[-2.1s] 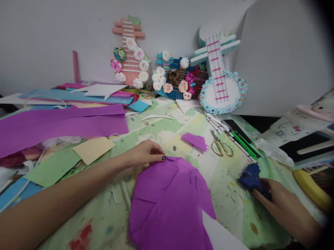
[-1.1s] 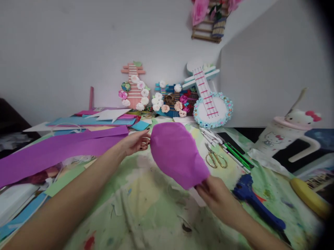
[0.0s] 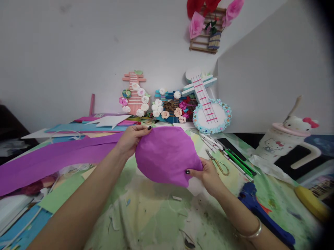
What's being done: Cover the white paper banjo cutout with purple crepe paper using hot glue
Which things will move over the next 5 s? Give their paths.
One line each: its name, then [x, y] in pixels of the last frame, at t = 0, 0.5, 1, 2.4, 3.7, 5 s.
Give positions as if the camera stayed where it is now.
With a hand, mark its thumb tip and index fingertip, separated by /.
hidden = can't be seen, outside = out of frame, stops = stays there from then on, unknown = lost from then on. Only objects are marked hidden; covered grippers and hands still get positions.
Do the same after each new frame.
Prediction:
banjo cutout covered in purple crepe paper: [167, 156] [176, 153] [180, 158] [174, 173] [169, 175] [169, 171]
blue hot glue gun: [257, 208] [257, 208] [257, 208] [246, 202] [193, 164] [188, 186]
left hand: [154, 130]/[151, 132] [153, 139]/[153, 137] [177, 157]/[179, 152] [162, 198]/[163, 202] [162, 202]/[166, 203] [163, 201]/[164, 204]
right hand: [185, 173]/[187, 165] [198, 163]/[197, 163] [201, 164]/[192, 159] [240, 206]/[234, 191] [193, 176]/[193, 173] [189, 199]/[193, 198]

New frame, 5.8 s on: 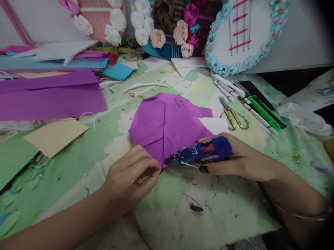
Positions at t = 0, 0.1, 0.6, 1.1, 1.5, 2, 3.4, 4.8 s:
banjo cutout covered in purple crepe paper: [168, 127] [168, 127] [168, 127] [169, 126] [169, 126] [170, 124] [169, 119] [172, 121]
blue hot glue gun: [204, 152] [203, 152] [205, 150] [206, 152] [202, 149] [208, 147] [225, 133] [299, 150]
left hand: [159, 167]/[163, 171] [159, 167]/[163, 170] [159, 162]/[160, 168] [157, 159]/[159, 162] [156, 157]/[158, 158] [158, 156]/[157, 159] [160, 168]/[170, 159] [198, 134]/[198, 128]
right hand: [203, 171]/[214, 169] [203, 171]/[212, 169] [204, 168]/[207, 164] [205, 170]/[204, 166] [201, 168]/[199, 166] [205, 163]/[209, 162] [212, 148]/[206, 141] [281, 157]/[289, 153]

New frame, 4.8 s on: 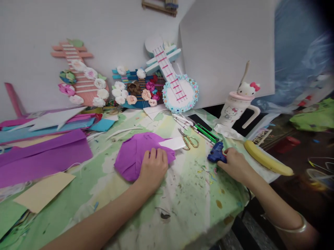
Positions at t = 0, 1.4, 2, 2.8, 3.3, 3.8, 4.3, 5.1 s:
banjo cutout covered in purple crepe paper: [141, 154] [107, 127] [123, 126] [134, 137] [121, 130] [111, 125] [93, 124] [76, 126]
blue hot glue gun: [217, 153] [221, 159] stops
gold-handled scissors: [187, 140] [187, 140] [187, 140] [187, 140] [187, 140] [187, 140] [179, 139] [160, 138]
left hand: [160, 159]/[161, 155] [135, 156]/[135, 153] [141, 166]/[139, 163] [135, 165]/[135, 158] [135, 166]/[134, 159] [125, 164]/[125, 159] [115, 152]/[118, 153] [109, 152]/[112, 155]
right hand: [219, 160]/[223, 156] [139, 158]/[137, 152] [145, 148]/[147, 143] [143, 152]/[144, 147] [145, 151]/[144, 148] [157, 142]/[156, 145] unknown

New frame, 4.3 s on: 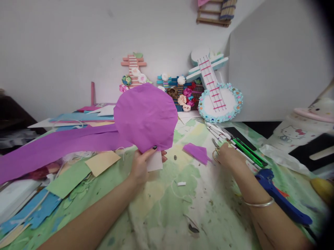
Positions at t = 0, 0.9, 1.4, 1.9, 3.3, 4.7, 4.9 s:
banjo cutout covered in purple crepe paper: [146, 119] [136, 118] [141, 123] [147, 127] [138, 123] [166, 128] [165, 128]
gold-handled scissors: [215, 150] [197, 144] [176, 176] [176, 174] [180, 165] hidden hidden

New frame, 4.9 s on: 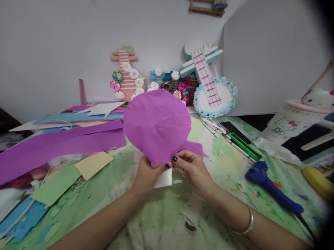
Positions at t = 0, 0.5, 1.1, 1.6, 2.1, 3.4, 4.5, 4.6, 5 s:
banjo cutout covered in purple crepe paper: [158, 126] [161, 126] [159, 128] [160, 129] [161, 127] [167, 125] [160, 123] [157, 123] [153, 122]
left hand: [172, 161]/[165, 156] [169, 158]/[164, 158] [175, 162]/[166, 153] [157, 149]/[162, 156] [157, 157]/[158, 160] [166, 157]/[168, 154] [169, 157]/[164, 155] [168, 155]/[162, 153] [165, 152]/[158, 152]
right hand: [173, 159]/[176, 160] [172, 159]/[171, 159] [176, 155]/[179, 156] [175, 156]/[179, 159] [176, 157]/[180, 160] [178, 158]/[180, 154] [171, 160]/[170, 162] [175, 161]/[175, 163] [188, 168]/[190, 169]

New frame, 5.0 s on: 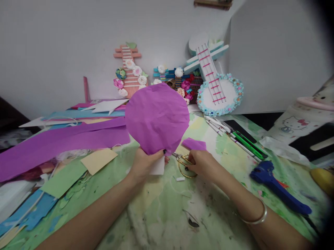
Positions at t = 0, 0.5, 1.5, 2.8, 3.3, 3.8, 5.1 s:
banjo cutout covered in purple crepe paper: [157, 119] [158, 124] [166, 129] [160, 123] [163, 122] [171, 121] [164, 121]
gold-handled scissors: [183, 162] [189, 165] [188, 161] [187, 163] [179, 180] hidden hidden
left hand: [168, 149]/[162, 149] [159, 149]/[155, 143] [164, 156]/[161, 151] [163, 149]/[158, 147] [173, 155]/[165, 149] [178, 161]/[173, 158] [176, 158]/[171, 153]
right hand: [192, 166]/[193, 167] [192, 169]/[187, 165] [188, 167]/[185, 161] [192, 166]/[187, 163] [172, 159]/[174, 158] [175, 161]/[175, 163] [178, 155]/[178, 154]

